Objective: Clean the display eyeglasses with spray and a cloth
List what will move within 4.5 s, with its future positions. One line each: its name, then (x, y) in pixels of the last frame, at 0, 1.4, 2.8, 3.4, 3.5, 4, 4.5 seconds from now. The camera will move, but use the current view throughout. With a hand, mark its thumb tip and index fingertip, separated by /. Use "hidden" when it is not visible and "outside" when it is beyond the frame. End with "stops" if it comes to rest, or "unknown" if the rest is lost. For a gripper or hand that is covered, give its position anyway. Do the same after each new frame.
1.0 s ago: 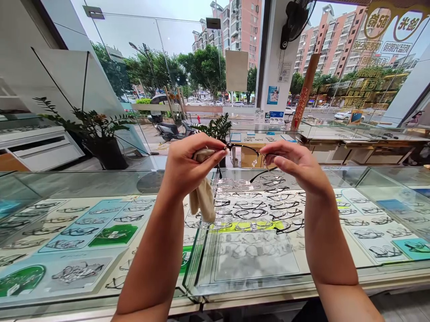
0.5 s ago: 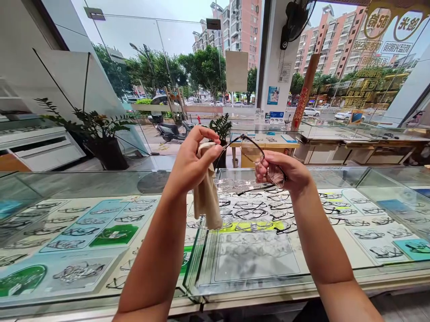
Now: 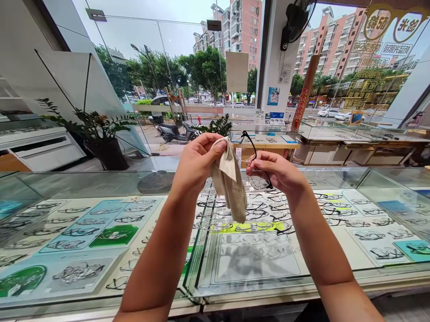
black browline eyeglasses: (254, 165) (254, 163) (251, 167) (249, 167) (250, 164) (263, 159) (261, 169)
beige cleaning cloth: (229, 179) (239, 178) (236, 181) (233, 181) (234, 176) (208, 192) (211, 190)
left hand: (231, 142)/(223, 142) (246, 152)/(242, 161) (244, 149)/(238, 162) (241, 142)/(235, 160) (234, 139)/(233, 156) (229, 153)/(227, 153) (236, 159)/(226, 158)
right hand: (252, 163)/(255, 167) (251, 165)/(255, 173) (249, 168)/(250, 175) (247, 168)/(248, 175) (252, 165)/(252, 171) (265, 158)/(265, 166) (266, 173)/(268, 181)

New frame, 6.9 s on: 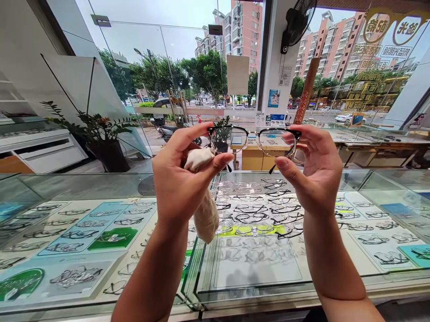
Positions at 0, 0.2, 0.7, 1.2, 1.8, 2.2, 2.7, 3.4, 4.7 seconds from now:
black browline eyeglasses: (253, 140) (251, 139) (249, 138) (248, 136) (248, 136) (246, 136) (245, 136) (245, 136) (241, 137)
left hand: (235, 156)/(215, 126) (235, 154)/(214, 126) (234, 151)/(212, 124) (233, 150)/(216, 127) (234, 149)/(219, 128) (234, 148)/(218, 126) (233, 149)/(218, 127) stops
right hand: (274, 157)/(290, 129) (275, 156)/(288, 127) (274, 155)/(287, 129) (275, 152)/(286, 125) (272, 151)/(283, 125) (270, 152)/(279, 127) (269, 152)/(277, 129) (270, 152)/(279, 127) (267, 153)/(273, 131)

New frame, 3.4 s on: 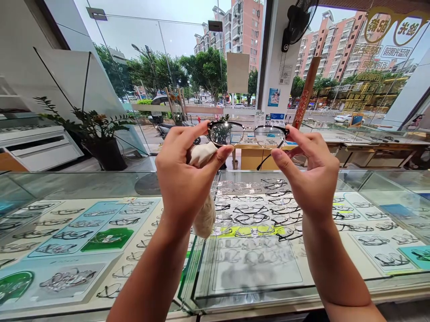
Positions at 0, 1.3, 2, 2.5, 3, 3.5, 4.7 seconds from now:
beige cleaning cloth: (205, 209) (201, 205) (204, 198) (209, 197) (205, 157) (205, 205) (201, 205)
left hand: (235, 148)/(218, 121) (231, 148)/(211, 125) (236, 149)/(216, 120) (238, 146)/(213, 119) (237, 153)/(203, 121) (240, 148)/(213, 127) (233, 146)/(207, 123)
right hand: (274, 152)/(284, 125) (270, 153)/(277, 129) (273, 152)/(291, 119) (271, 153)/(290, 117) (280, 152)/(285, 120) (288, 154)/(285, 125) (286, 145)/(285, 136)

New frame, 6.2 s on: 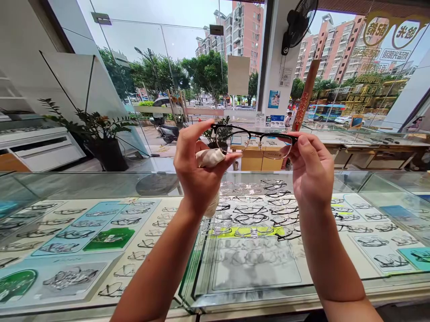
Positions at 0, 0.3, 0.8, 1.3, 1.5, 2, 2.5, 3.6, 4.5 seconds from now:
black browline eyeglasses: (254, 140) (255, 140) (256, 141) (255, 142) (253, 142) (273, 144) (321, 148) (313, 191) hidden
beige cleaning cloth: (211, 159) (212, 159) (217, 197) (222, 198) (223, 198) (225, 218) (230, 230) (220, 201) (217, 198)
left hand: (244, 157)/(214, 122) (246, 159)/(217, 125) (249, 160)/(218, 128) (244, 154)/(214, 132) (239, 150)/(216, 130) (247, 145)/(251, 154) (275, 169)/(272, 177) (246, 219)/(239, 212) (222, 206)/(220, 208)
right hand: (299, 138)/(291, 137) (298, 138)/(290, 135) (298, 138)/(290, 138) (298, 139)/(290, 138) (298, 140)/(290, 138) (269, 162)/(267, 152) (305, 173)/(302, 171) (306, 191)/(310, 190) (308, 187)/(309, 187)

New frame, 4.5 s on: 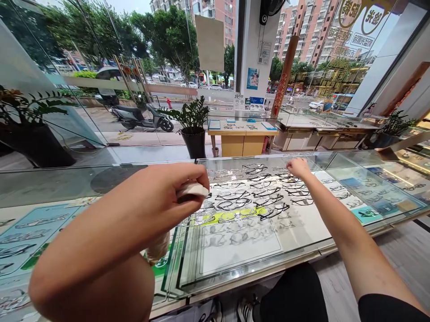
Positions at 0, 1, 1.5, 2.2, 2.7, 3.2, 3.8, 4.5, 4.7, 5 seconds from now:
beige cleaning cloth: (191, 191) (145, 241) (156, 224) (177, 212) (181, 204) (177, 201) (167, 196) (204, 212) (198, 213) (199, 213)
thin-rimmed eyeglasses with gray temples: (290, 168) (263, 144) (230, 159) (217, 152) (214, 152) (223, 150) (228, 147) (244, 131) (244, 131) (238, 133)
left hand: (198, 199)/(197, 202) (196, 192)/(189, 194) (207, 168)/(200, 173) (222, 162)/(216, 165) (224, 157)/(211, 162) (212, 151)/(211, 154) (182, 127)/(176, 115) (242, 167)/(239, 168) (240, 166)/(237, 171) (241, 171)/(236, 173)
right hand: (286, 169)/(287, 169) (268, 145)/(265, 144) (238, 156)/(227, 161) (227, 162)/(216, 162) (218, 159)/(217, 161) (222, 153)/(229, 155) (232, 148)/(240, 150) (249, 129)/(246, 140) (250, 132)/(249, 138) (243, 140)/(248, 142)

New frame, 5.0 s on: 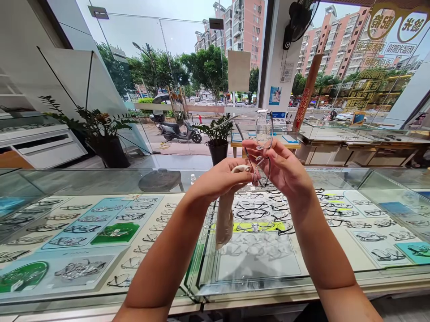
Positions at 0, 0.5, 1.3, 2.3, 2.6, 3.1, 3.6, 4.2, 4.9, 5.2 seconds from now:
beige cleaning cloth: (225, 213) (229, 212) (234, 205) (231, 206) (232, 206) (239, 208) (230, 199) (176, 187) (181, 194) (186, 184)
thin-rimmed eyeglasses with gray temples: (261, 147) (258, 148) (264, 144) (255, 145) (255, 145) (264, 142) (275, 135) (269, 145) (263, 148) (266, 149)
small white spray bottle: (193, 179) (193, 179) (193, 179) (193, 179) (193, 179) (193, 179) (193, 179) (193, 179) (195, 185) (188, 156)
left hand: (262, 179)/(257, 182) (263, 177)/(258, 181) (259, 165)/(255, 163) (258, 170)/(253, 169) (257, 169)/(254, 170) (256, 163)/(250, 163) (250, 163)/(247, 164) (192, 178)/(187, 175) (203, 184)/(193, 183) (188, 149)/(186, 158)
right hand: (265, 153)/(269, 154) (260, 154)/(264, 157) (276, 141)/(277, 141) (261, 152)/(262, 151) (260, 151)/(262, 151) (269, 145)/(271, 143) (280, 140)/(284, 139) (274, 142)/(272, 145) (268, 143)/(265, 149) (270, 142)/(266, 148)

